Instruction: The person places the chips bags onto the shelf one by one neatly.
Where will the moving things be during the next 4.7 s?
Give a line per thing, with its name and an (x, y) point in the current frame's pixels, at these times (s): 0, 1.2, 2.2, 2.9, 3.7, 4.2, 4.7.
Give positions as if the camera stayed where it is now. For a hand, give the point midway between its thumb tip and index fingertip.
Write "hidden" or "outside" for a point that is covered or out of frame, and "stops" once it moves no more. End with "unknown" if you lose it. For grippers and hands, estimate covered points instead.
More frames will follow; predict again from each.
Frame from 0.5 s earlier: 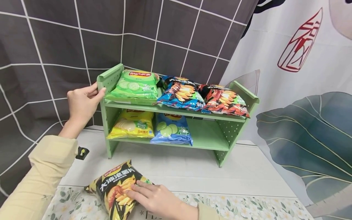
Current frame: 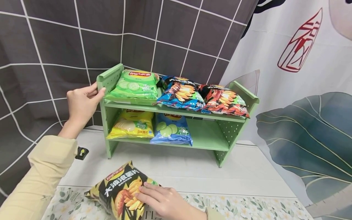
black and yellow chips bag: (124, 191) (157, 171) (201, 145) (214, 138) (209, 137) (208, 134) hidden
right hand: (140, 205) (182, 181) (224, 152) (236, 145) (225, 150) (220, 147) unknown

